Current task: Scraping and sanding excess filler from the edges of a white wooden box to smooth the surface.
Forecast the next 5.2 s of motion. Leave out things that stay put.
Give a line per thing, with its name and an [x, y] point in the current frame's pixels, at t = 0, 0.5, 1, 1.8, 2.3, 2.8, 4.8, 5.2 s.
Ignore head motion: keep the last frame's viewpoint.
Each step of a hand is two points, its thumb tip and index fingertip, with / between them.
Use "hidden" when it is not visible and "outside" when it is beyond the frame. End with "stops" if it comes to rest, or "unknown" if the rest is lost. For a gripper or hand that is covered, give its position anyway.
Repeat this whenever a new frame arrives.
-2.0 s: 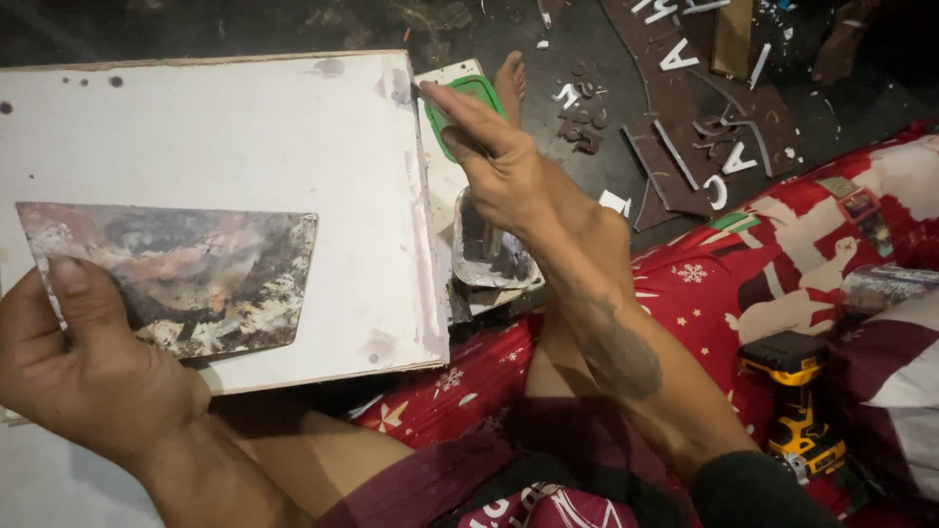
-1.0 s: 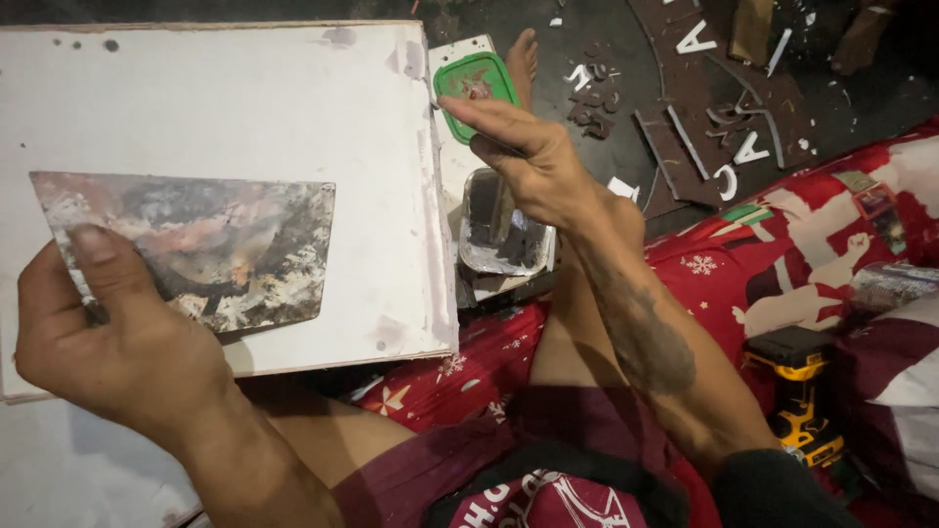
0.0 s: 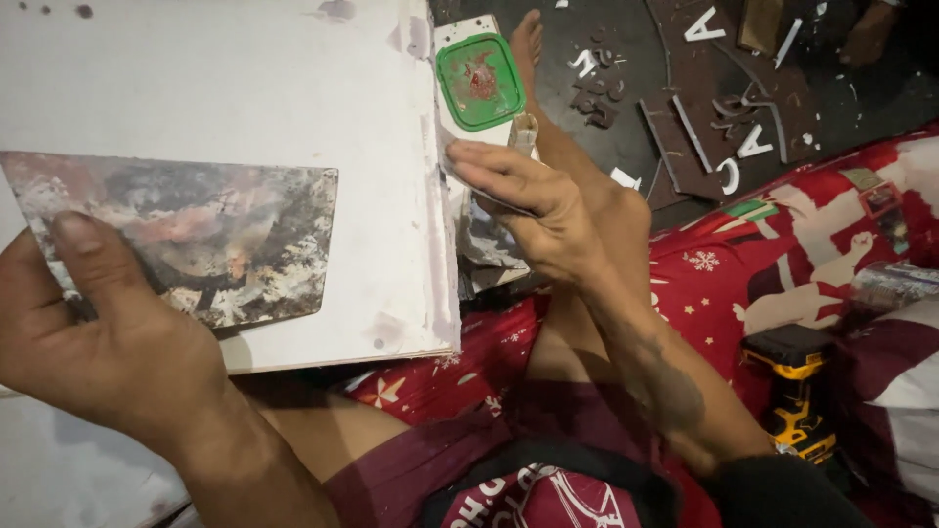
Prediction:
large stained metal scraper: [183, 238] [181, 237] [223, 223] [439, 416] [425, 417] [127, 274] [385, 397] [124, 290]
small gray metal scraper: [469, 183] [473, 222] [461, 285] [561, 344] [557, 422] [506, 179] [555, 322] [521, 107]
left hand: [62, 213]/[112, 228] [53, 222]/[71, 217] [110, 198]/[143, 191] [344, 396]/[348, 383] [341, 411]/[336, 392] outside/[41, 347] [278, 399]/[290, 372] outside/[11, 335]
right hand: [497, 216]/[467, 176] [490, 247]/[467, 221] [505, 298]/[466, 293] [602, 364]/[581, 331] [569, 468]/[513, 419] [510, 218]/[489, 158] [610, 358]/[595, 357] [540, 151]/[524, 88]

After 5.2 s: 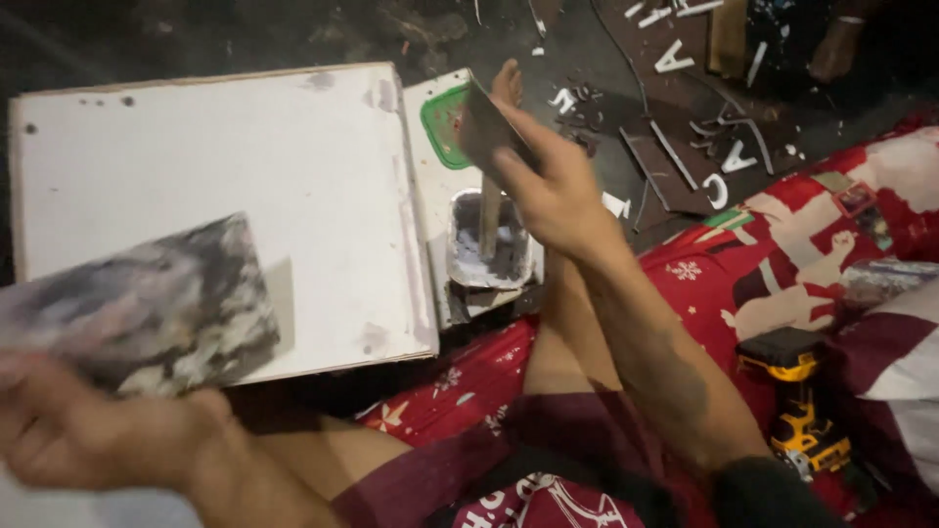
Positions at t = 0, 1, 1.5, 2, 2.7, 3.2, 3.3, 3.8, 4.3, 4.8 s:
large stained metal scraper: [139, 315] [133, 301] [119, 304] [90, 307] [353, 426] [592, 357] [616, 329] [579, 360] [388, 438] [381, 422]
small gray metal scraper: [491, 135] [393, 120] [384, 123] [349, 297] [509, 457] [606, 446] [622, 429] [208, 311] [301, 264] [373, 228]
left hand: [7, 373]/[43, 358] [29, 347]/[79, 323] [13, 355]/[53, 321] outside [255, 441]/[288, 425] [476, 427]/[491, 365] [508, 458]/[527, 411] [218, 375]/[151, 354] [394, 154]/[400, 146] [382, 271]/[409, 250]
right hand: [512, 172]/[493, 118] [432, 104]/[406, 86] [403, 92]/[374, 81] [385, 292]/[371, 269] [565, 458]/[522, 445] [663, 418]/[625, 425] [690, 409]/[640, 411] [610, 389]/[679, 303] [417, 419]/[399, 401] [410, 405]/[398, 386]

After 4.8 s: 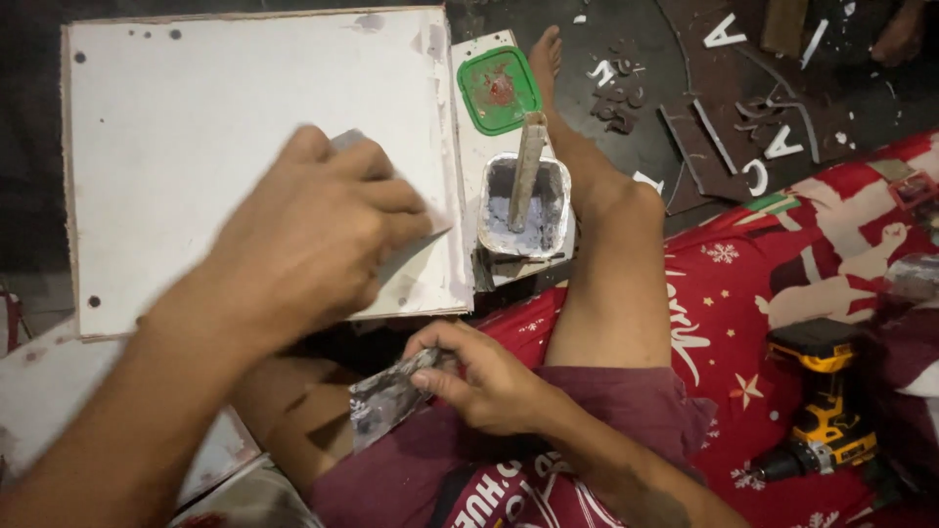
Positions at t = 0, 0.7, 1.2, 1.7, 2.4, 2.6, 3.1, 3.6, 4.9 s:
white wooden box: [257, 154] [257, 154] [257, 154] [257, 154] [257, 154] [257, 154] [257, 154] [257, 154] [275, 202]
large stained metal scraper: [393, 396] [386, 391] [377, 404] [402, 406] [522, 386] [554, 386] [514, 386] [560, 386] [472, 421]
small gray metal scraper: [389, 198] [412, 258] [380, 211] [361, 241] [427, 423] [424, 444] [421, 489] [436, 472] outside
left hand: [397, 242]/[425, 222] [408, 283]/[426, 261] [429, 328]/[431, 286] [362, 391]/[416, 328] [431, 484]/[430, 440] [424, 486]/[432, 442] [396, 497]/[389, 455] outside/[450, 513] [8, 328]/[76, 280]
right hand: [423, 381]/[411, 361] [419, 377]/[408, 361] [421, 376]/[412, 349] [442, 394]/[433, 378] [558, 373]/[560, 340] [597, 374]/[597, 344] [557, 406]/[564, 376] [601, 362]/[579, 352] [475, 369]/[472, 311]

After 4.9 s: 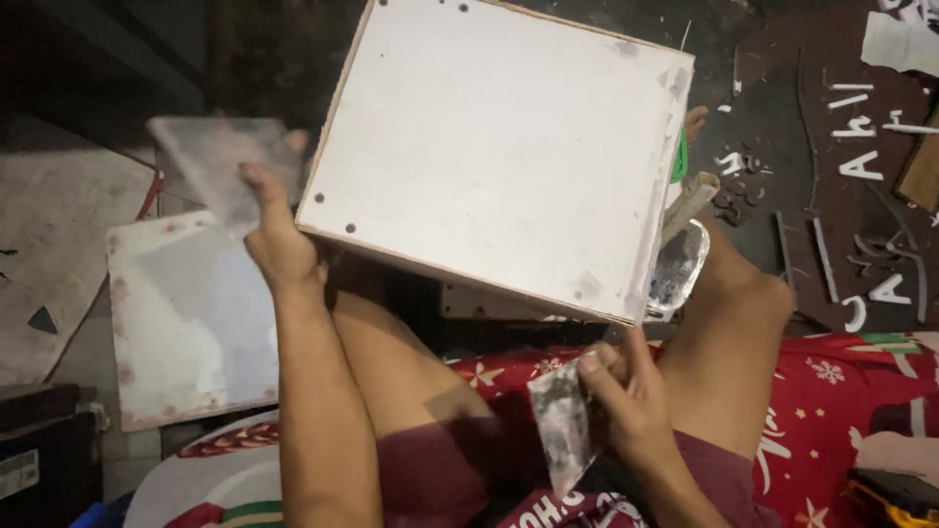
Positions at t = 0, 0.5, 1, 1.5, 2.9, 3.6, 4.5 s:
white wooden box: [499, 154] [507, 149] [504, 154] [461, 142] [530, 137] [543, 134] [545, 129]
large stained metal scraper: [566, 418] [564, 396] [599, 365] [637, 273] [641, 417] [663, 400] [607, 162]
small gray metal scraper: [223, 164] [274, 171] [281, 246] [316, 330] [264, 197] [279, 306] [506, 384]
left hand: [246, 175]/[286, 159] [296, 186]/[307, 171] [304, 253]/[319, 242] [363, 323]/[365, 314] [290, 202]/[310, 156] [294, 291]/[328, 214] [517, 391]/[513, 312]
right hand: [588, 370]/[597, 318] [575, 356]/[600, 299] [607, 320]/[652, 256] [625, 221]/[634, 135] [623, 385]/[618, 249] [651, 357]/[652, 248] [583, 110]/[569, 134]

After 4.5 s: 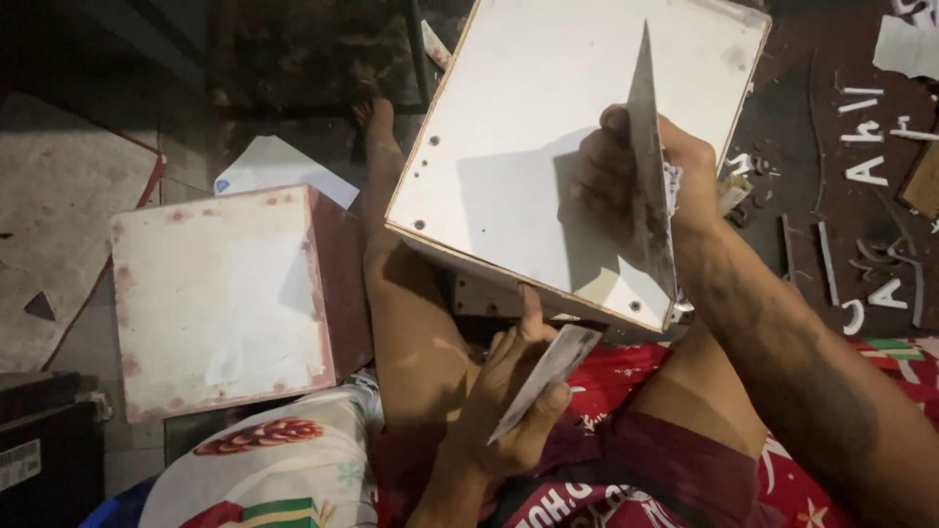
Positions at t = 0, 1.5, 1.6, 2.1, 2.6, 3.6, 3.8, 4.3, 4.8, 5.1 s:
large stained metal scraper: [650, 161] [643, 154] [640, 153] [640, 167] [669, 148] [727, 369] [713, 371] [699, 391] [635, 406] [625, 400]
small gray metal scraper: [546, 381] [494, 368] [496, 362] [506, 353] [449, 390] [476, 436] [566, 426] [625, 417] [702, 244] [623, 245]
left hand: [559, 388]/[550, 310] [505, 392]/[511, 392] [507, 385]/[511, 390] [518, 374]/[527, 375] [473, 419]/[457, 400] [455, 455]/[450, 426] [539, 448]/[525, 397] [612, 425]/[608, 372] [678, 312]/[712, 248] [676, 317]/[673, 280]
right hand: [627, 108]/[614, 132] [647, 75]/[619, 121] [644, 75]/[614, 120] [631, 85]/[606, 135] [664, 71]/[639, 120] [802, 375]/[770, 341] [780, 388]/[752, 357] [720, 406]/[686, 397] [657, 422]/[646, 416] [631, 413]/[618, 404]

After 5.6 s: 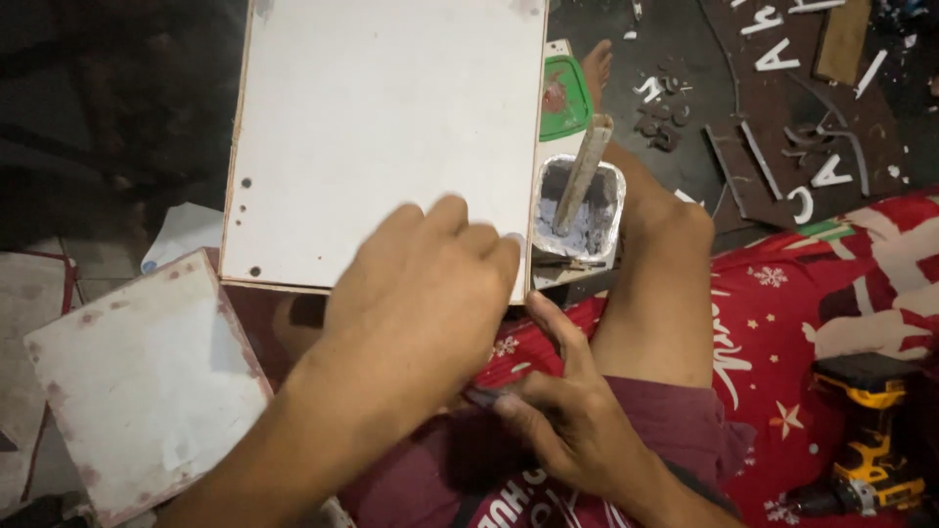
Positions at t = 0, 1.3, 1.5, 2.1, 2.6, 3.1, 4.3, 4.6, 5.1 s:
large stained metal scraper: [487, 397] [581, 393] [584, 389] [651, 398] [615, 417] [626, 332] [533, 402] [503, 380] [485, 364]
small gray metal scraper: hidden [483, 404] [493, 398] [420, 418] [456, 430] [500, 445] [226, 194] [235, 185] [246, 180]
left hand: [487, 288]/[482, 267] [498, 484]/[510, 454] [506, 473]/[514, 436] [414, 448]/[387, 415] [554, 511]/[550, 471] [473, 468]/[446, 413] [194, 266]/[225, 195] [216, 246]/[236, 181] [220, 234]/[240, 194]
right hand: [501, 412]/[515, 423] [646, 351]/[599, 349] [630, 372]/[606, 354] [750, 420]/[710, 370] [707, 429]/[661, 422] [656, 341]/[634, 320] [549, 419]/[533, 418] [510, 395]/[490, 378] [484, 379]/[468, 356]

